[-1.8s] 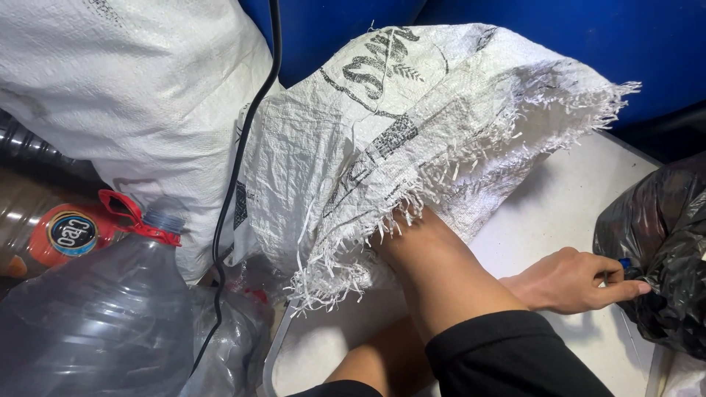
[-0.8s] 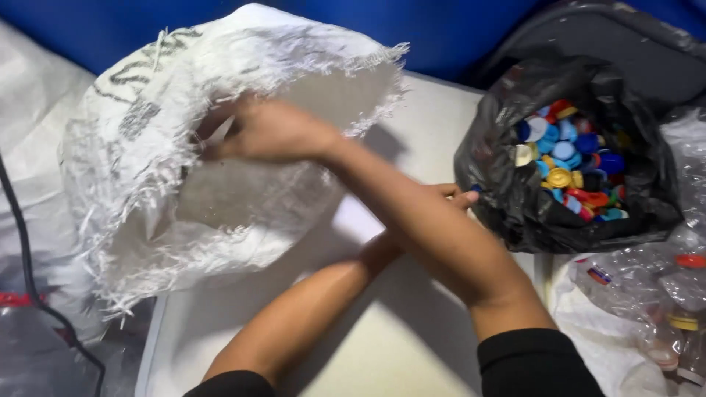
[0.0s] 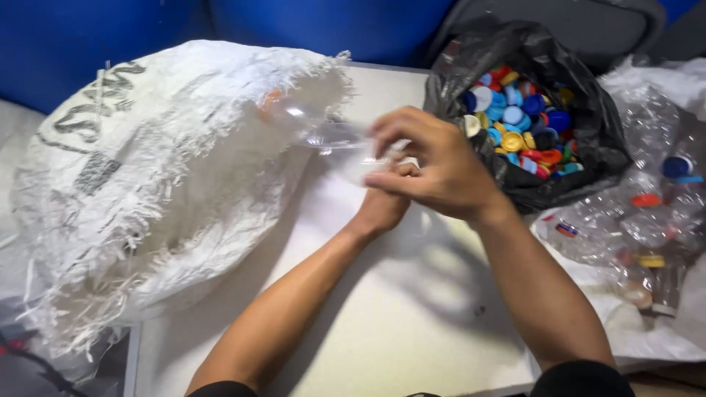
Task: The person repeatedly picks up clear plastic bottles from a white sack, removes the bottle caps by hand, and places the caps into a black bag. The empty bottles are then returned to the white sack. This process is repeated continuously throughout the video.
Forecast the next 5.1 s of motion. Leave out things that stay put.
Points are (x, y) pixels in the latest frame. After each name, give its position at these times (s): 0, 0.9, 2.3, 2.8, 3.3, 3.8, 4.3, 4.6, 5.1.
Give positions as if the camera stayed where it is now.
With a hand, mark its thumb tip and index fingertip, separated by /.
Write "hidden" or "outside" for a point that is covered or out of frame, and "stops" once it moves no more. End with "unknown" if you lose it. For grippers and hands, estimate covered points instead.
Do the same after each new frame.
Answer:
clear bottle with orange neck ring: (325, 132) (407, 215) (406, 233) (407, 232) stops
reddish-brown bottle cap: hidden hidden hidden hidden (541, 116) (542, 123) (529, 131) (513, 133) (451, 186)
left hand: (420, 180)/(425, 162) (422, 181)/(429, 185) (435, 212)/(428, 210) (437, 214)/(430, 212) (436, 217)/(431, 213) (437, 218)/(431, 214) (437, 219)/(432, 214) (439, 219)/(434, 211) (442, 224)/(436, 206)
right hand: (364, 188)/(372, 160) (557, 155)/(565, 141) (540, 122)/(541, 112) (513, 121)/(523, 104) (547, 111)/(562, 92) (555, 107)/(544, 101) (516, 143)/(521, 117) (520, 138)/(518, 119) (462, 197)/(446, 173)

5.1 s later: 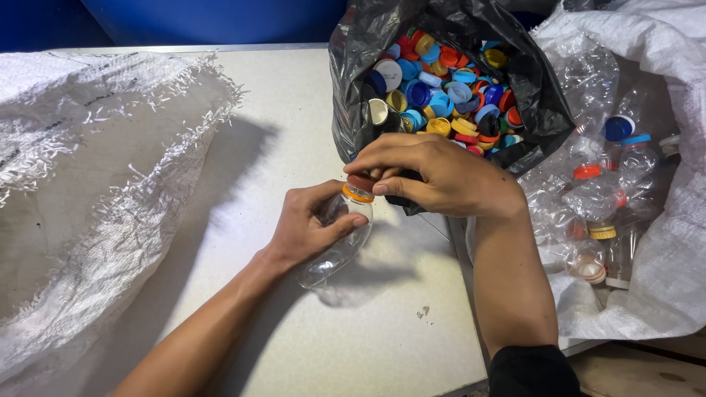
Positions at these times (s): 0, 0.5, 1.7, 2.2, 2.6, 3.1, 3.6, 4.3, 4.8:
clear bottle with orange neck ring: (335, 237) (338, 246) (339, 243) (381, 219) (505, 192) (663, 158) (657, 122) (592, 151) (592, 151)
reddish-brown bottle cap: (362, 181) hidden hidden hidden hidden (657, 218) (656, 178) (577, 195) (577, 195)
frayed white woven sack with black print: (95, 198) (95, 198) (95, 198) (95, 198) (95, 198) (95, 198) (95, 198) (95, 198) (11, 225)
left hand: (363, 223)/(361, 199) (366, 229)/(367, 205) (365, 226)/(355, 197) (310, 175)/(349, 173) (320, 168)/(346, 161) (325, 169)/(347, 152) (332, 174)/(346, 152) (356, 178)/(355, 168) (350, 161)/(344, 155)
right hand: (376, 192)/(354, 165) (345, 195)/(375, 191) (335, 194)/(360, 187) (442, 190)/(445, 173) unknown

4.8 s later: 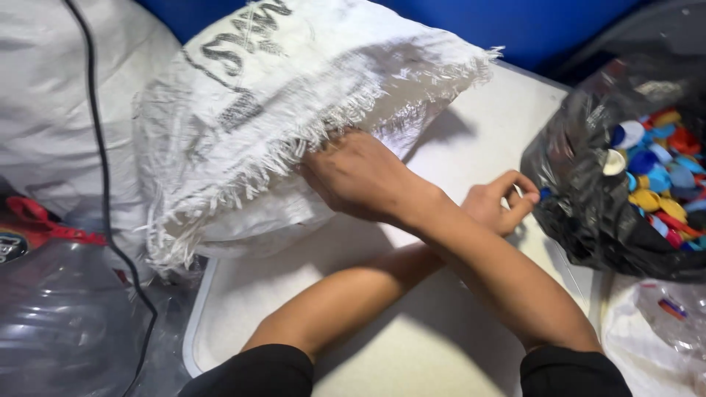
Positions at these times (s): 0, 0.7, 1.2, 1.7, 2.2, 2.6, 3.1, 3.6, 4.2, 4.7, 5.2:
clear bottle with orange neck ring: outside outside outside outside outside (576, 205) (545, 210) (536, 193) (515, 161) hidden hidden
reddish-brown bottle cap: outside outside outside outside outside (692, 240) (695, 192) (698, 154) stops
frayed white woven sack with black print: (292, 127) (303, 121) (373, 131) stops
left hand: (536, 199)/(529, 191) (541, 199)/(535, 196) (539, 212)/(546, 201) (541, 217)/(534, 214) (540, 208)/(530, 217) (551, 239)/(543, 179) (548, 232)/(529, 198) (526, 188)/(514, 193) (518, 174)/(516, 178) (524, 184)/(530, 180) (532, 198)/(528, 201)
right hand: (301, 170)/(286, 146) (264, 179)/(263, 163) (547, 219)/(547, 201) outside outside (664, 255)/(673, 205) (665, 207)/(643, 222) outside (608, 200)/(639, 155) (471, 199)/(473, 153) outside

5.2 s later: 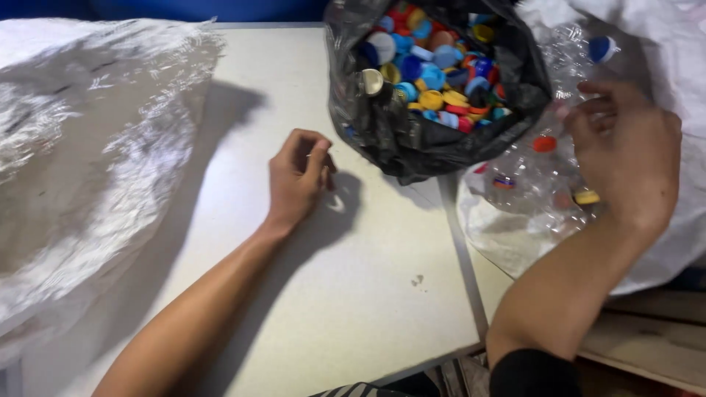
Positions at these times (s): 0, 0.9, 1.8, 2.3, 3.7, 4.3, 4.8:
crumpled clear bottle with red neck ring: (563, 152) (633, 78) (385, 158) (382, 156) (361, 132) (42, 216) (42, 216)
bright red bottle cap: (544, 144) outside hidden hidden hidden hidden hidden
left hand: (330, 145)/(334, 149) (329, 146)/(332, 151) (343, 162)/(339, 148) (329, 151)/(341, 157) (318, 145)/(338, 145) (334, 138)/(347, 145) (338, 146)/(354, 147)
right hand: (562, 117)/(580, 95) (676, 116)/(703, 105) (444, 83)/(467, 132) (441, 96)/(451, 122) (440, 129)/(445, 98) (133, 189)/(104, 152) (425, 129)/(420, 107)

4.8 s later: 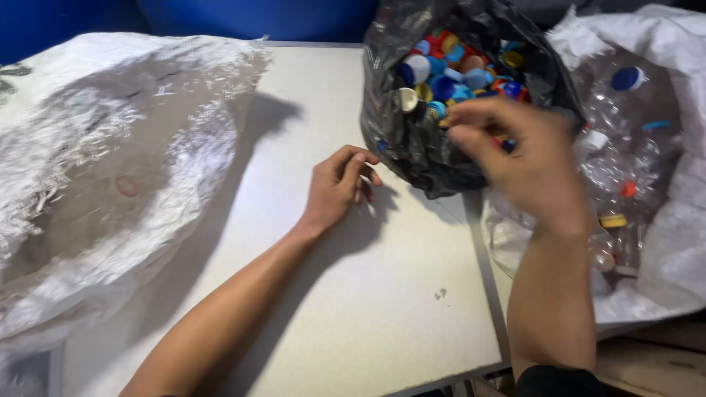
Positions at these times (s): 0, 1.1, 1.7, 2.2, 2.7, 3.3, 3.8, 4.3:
crushed clear bottle with white neck ring: (616, 106) (623, 125) (460, 160) (420, 153) (390, 159) (390, 163) (410, 136) (161, 180)
dark blue bottle cap: (627, 79) (655, 100) (572, 109) (494, 117) hidden hidden hidden hidden
left hand: (363, 156)/(377, 159) (364, 157)/(377, 166) (383, 175)/(346, 115) (349, 166)/(363, 135) (347, 155)/(357, 163) (338, 148)/(355, 165) (334, 145)/(353, 156) (347, 152)/(353, 157)
right hand: (449, 142)/(445, 121) (624, 110)/(645, 88) (539, 109)/(535, 101) (473, 91)/(494, 137) (449, 111)/(459, 127) (491, 119)/(496, 77) (455, 132)/(462, 118) (216, 180)/(214, 139)

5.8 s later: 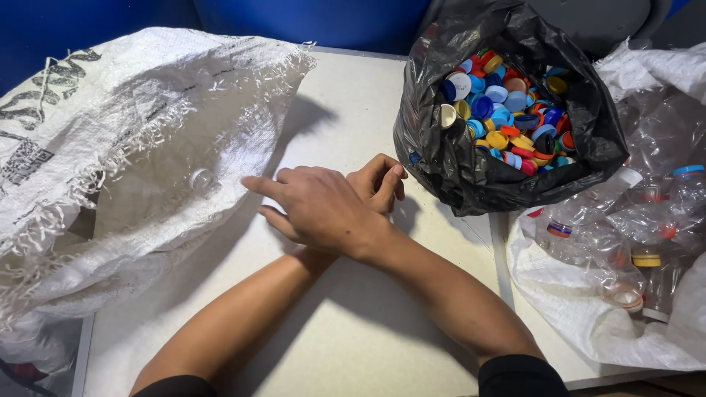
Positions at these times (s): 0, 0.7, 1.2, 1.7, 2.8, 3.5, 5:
flattened clear bottle with white neck: (601, 203) hidden hidden (566, 136) (421, 184) (414, 186) (402, 168)
white bottle cap: (630, 176) hidden hidden hidden (480, 172) hidden (509, 130)
left hand: (402, 166)/(402, 176) (405, 165)/(408, 177) (403, 166)/(406, 179) (412, 174)/(408, 161) (414, 203)/(405, 172) (393, 194)/(398, 180) (366, 138)/(386, 181)
right hand: (265, 216)/(243, 182) (632, 182)/(644, 166) (667, 176)/outside outside (487, 138)/(502, 161) (481, 148)/(483, 138) (501, 163)/(500, 135)

